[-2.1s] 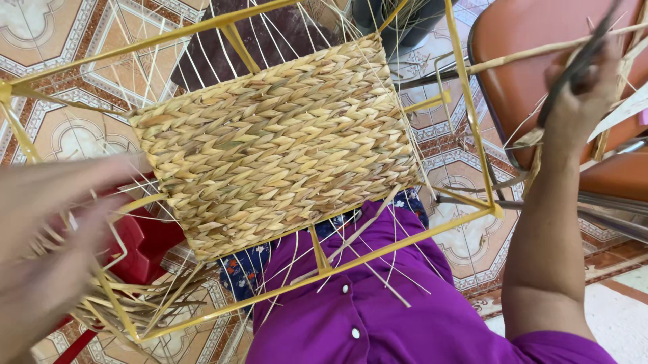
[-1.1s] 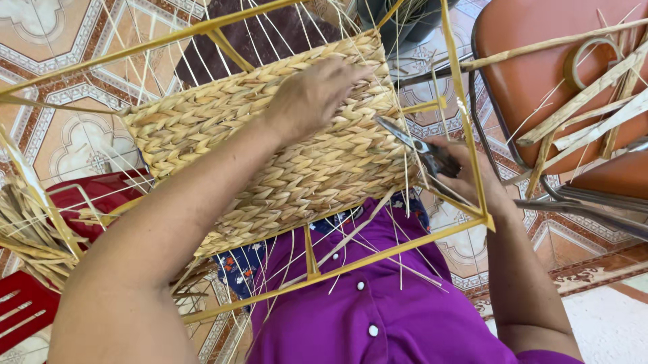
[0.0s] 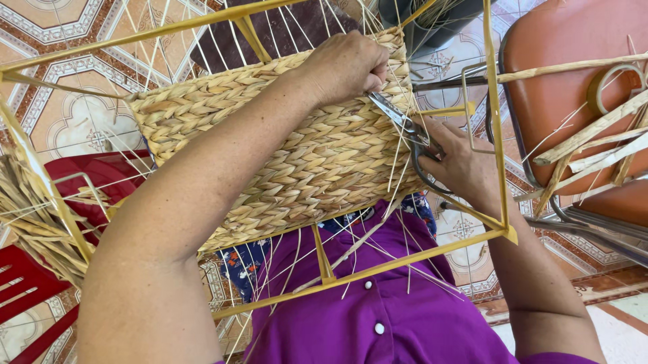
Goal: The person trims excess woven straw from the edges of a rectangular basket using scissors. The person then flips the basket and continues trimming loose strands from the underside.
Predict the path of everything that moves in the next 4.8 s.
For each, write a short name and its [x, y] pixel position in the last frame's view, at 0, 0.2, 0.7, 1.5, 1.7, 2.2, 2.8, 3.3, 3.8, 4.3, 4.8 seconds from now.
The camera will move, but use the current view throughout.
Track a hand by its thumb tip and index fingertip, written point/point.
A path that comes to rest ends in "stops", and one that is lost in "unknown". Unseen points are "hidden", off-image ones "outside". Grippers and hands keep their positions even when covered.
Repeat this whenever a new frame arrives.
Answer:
woven straw basket with yellow frame: [278, 142] [278, 141] [280, 145] [280, 145] [280, 145] [286, 143] [288, 141] [289, 141] [289, 139] [291, 140] [290, 145]
metal scissors with dark handles: [410, 128] [408, 126] [465, 157] [396, 175] [366, 183] [340, 122] [313, 110] [314, 115] [327, 99] [319, 95] [336, 96]
left hand: [379, 86]/[376, 83] [381, 86]/[375, 85] [329, 61]/[334, 58] [244, 163]/[248, 135] [228, 145]/[228, 121] [223, 97]/[226, 94] [257, 81]/[249, 81] [235, 68]/[234, 67] [252, 76]/[246, 72] [260, 78]/[257, 77] [234, 73]/[216, 65]
right hand: [420, 159]/[418, 118] [419, 160]/[417, 117] [461, 189]/[459, 145] [427, 196]/[384, 156] [388, 206]/[347, 163] [359, 144]/[342, 105] [333, 137]/[314, 94] [336, 140]/[315, 99] [344, 129]/[328, 85] [340, 130]/[321, 82] [351, 125]/[337, 79]

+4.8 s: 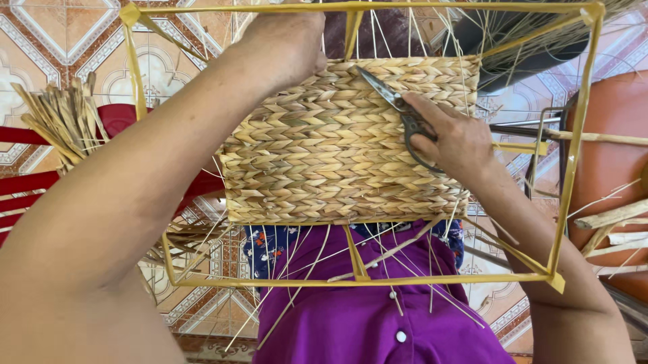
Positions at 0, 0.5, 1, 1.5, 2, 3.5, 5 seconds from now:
woven straw basket with yellow frame: [346, 142] [349, 143] [351, 142] [353, 145] [349, 143] [350, 138] [358, 134]
metal scissors with dark handles: [403, 107] [405, 113] [358, 108] [313, 104] [303, 102] [320, 119] [336, 130]
left hand: [323, 61]/[309, 51] [140, 74]/[146, 64] [203, 94]/[200, 86] [237, 90]/[232, 90] [232, 83]/[230, 85] [201, 89]/[199, 88] [265, 130]/[259, 123]
right hand: [408, 138]/[409, 92] [413, 143]/[411, 97] [378, 130]/[360, 94] [336, 127]/[314, 88] [327, 137]/[305, 92] [341, 144]/[324, 104] [361, 156]/[334, 117]

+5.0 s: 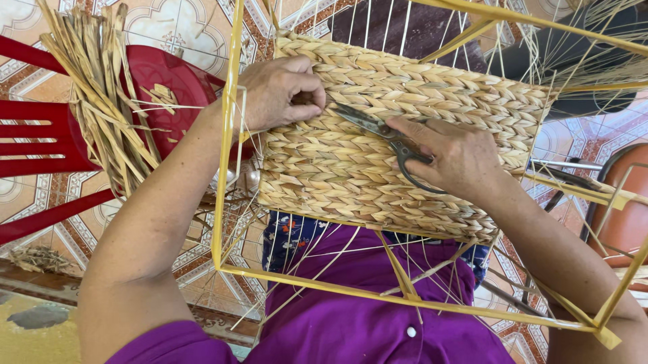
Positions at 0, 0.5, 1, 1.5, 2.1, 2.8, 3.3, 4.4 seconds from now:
metal scissors with dark handles: [388, 131] [358, 122] [355, 122] [371, 124] [352, 122] [374, 131] [351, 134] [384, 118]
left hand: [316, 114]/[312, 106] [308, 101]/[304, 95] [309, 96]/[303, 92] [308, 95]/[303, 91] [308, 85]/[302, 84] [274, 109]/[266, 99] [283, 122]/[279, 115] [310, 95]/[304, 85]
right hand: [404, 162]/[391, 118] [376, 155]/[360, 109] [375, 157]/[358, 111] [390, 164]/[373, 116] [372, 161]/[355, 117] [395, 162]/[379, 118] [372, 162]/[352, 123] [397, 150]/[388, 104]

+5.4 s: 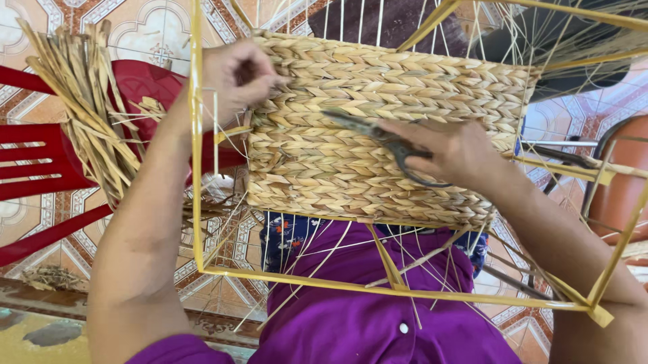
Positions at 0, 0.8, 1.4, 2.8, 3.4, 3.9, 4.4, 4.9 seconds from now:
woven straw basket with yellow frame: [383, 131] [380, 135] [378, 132] [368, 126] [367, 125] [364, 115] [357, 97] [322, 60]
metal scissors with dark handles: [381, 133] [409, 121] [399, 119] [483, 132] [480, 138] [514, 176] [576, 202] [555, 188]
left hand: [268, 78]/[260, 78] [275, 74]/[264, 53] [271, 77]/[260, 48] [266, 72]/[258, 45] [264, 72]/[255, 44] [250, 70]/[246, 48] [221, 83]/[213, 58] [231, 81]/[212, 68]
right hand: [402, 159]/[386, 124] [422, 156]/[410, 110] [406, 154]/[399, 109] [483, 173]/[495, 126] [478, 173]/[492, 127] [500, 195]/[518, 156] [567, 200]/[577, 174] [509, 210]/[520, 180]

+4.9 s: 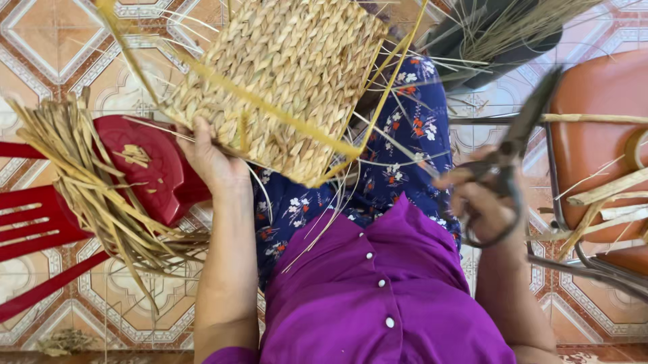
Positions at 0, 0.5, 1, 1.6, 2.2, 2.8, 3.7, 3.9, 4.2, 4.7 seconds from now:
woven straw basket with yellow frame: [278, 81] [281, 68] [310, 68] [330, 98] [335, 97] [324, 126] [320, 120] stops
metal scissors with dark handles: [506, 154] [420, 45] outside outside [539, 149] [520, 171] [446, 111] [437, 99] stops
left hand: [197, 118]/[180, 110] [235, 141]/[211, 136] [166, 178]/[149, 156] [262, 234]/[283, 202] [335, 180]/[336, 146] [400, 94]/[396, 81] [397, 46]/[402, 39] [400, 43]/[409, 34] [404, 41]/[412, 35] [400, 33]/[406, 31]
right hand: [470, 183]/[475, 153] [380, 74]/[401, 37] [494, 18]/outside [527, 39]/[518, 10] [519, 158]/[534, 126] [496, 188]/[505, 152] [456, 153]/[456, 104] [439, 141]/[448, 91] [430, 138]/[440, 90] [436, 140]/[441, 94]

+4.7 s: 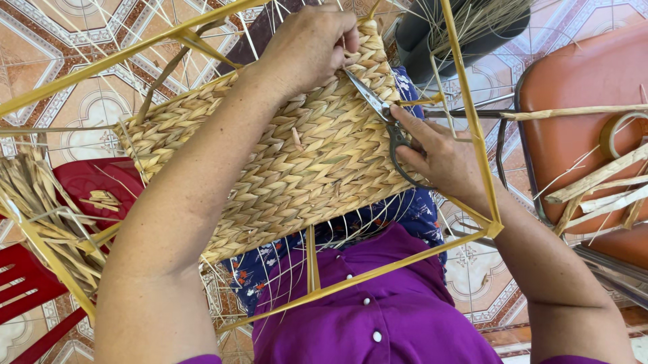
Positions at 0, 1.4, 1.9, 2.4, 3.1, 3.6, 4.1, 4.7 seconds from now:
metal scissors with dark handles: [389, 114] [507, 139] [420, 72] [412, 76] [413, 61] [407, 60] [453, 127] [474, 138]
left hand: [344, 48]/[350, 45] [344, 69]/[338, 58] [355, 46]/[347, 37] [351, 37]/[357, 35] [341, 43]/[328, 39] [328, 24]/[320, 19] [300, 21]/[301, 8] [344, 59]/[325, 26]
right hand: [398, 153]/[395, 106] [505, 158]/[495, 112] [439, 105]/[430, 61] [429, 112]/[423, 64] [435, 98]/[423, 49] [426, 96]/[419, 52] [450, 147]/[452, 103] [471, 164]/[469, 122]

